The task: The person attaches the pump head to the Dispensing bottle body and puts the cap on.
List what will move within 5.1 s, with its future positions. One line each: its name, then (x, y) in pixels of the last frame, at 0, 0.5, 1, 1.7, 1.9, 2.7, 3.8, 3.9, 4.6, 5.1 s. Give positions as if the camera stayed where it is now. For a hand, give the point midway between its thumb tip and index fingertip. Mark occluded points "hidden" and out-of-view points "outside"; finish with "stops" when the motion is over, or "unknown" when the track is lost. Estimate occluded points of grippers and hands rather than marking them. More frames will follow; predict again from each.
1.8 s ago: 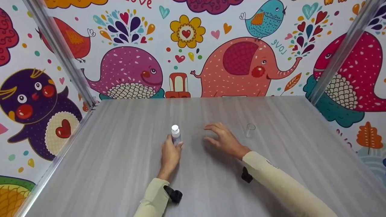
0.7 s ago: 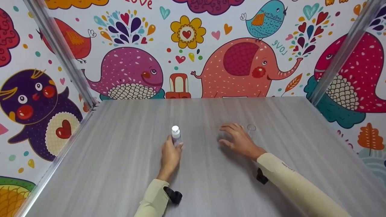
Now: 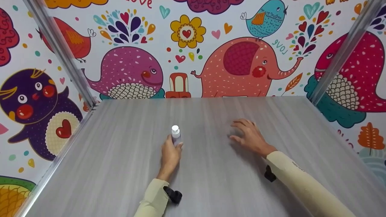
right hand: (230, 135) (235, 133) (240, 129) (248, 127) (249, 128) (250, 132) (249, 132) (249, 132) (246, 131) (244, 131)

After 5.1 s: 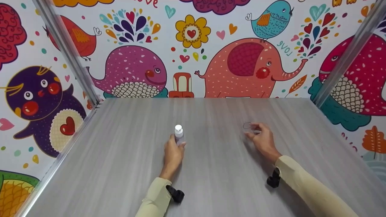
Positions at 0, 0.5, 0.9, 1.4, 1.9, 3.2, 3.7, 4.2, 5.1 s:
clear plastic cap: (248, 128) (246, 126) (244, 126) (241, 127) (238, 126) (226, 128) (222, 130) (218, 129) (209, 131)
right hand: (247, 132) (245, 131) (243, 130) (240, 130) (238, 130) (227, 133) (223, 134) (218, 133) (209, 134)

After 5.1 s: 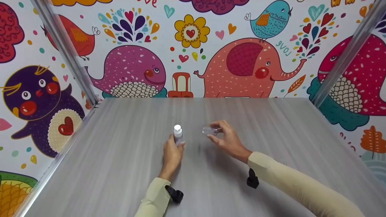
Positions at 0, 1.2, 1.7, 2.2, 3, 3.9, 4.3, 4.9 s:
clear plastic cap: (208, 131) (200, 129) (197, 127) (193, 123) (188, 120) (178, 123) (178, 126) (178, 128)
right hand: (208, 134) (199, 132) (198, 129) (194, 126) (184, 123) (175, 127) (174, 131) (175, 133)

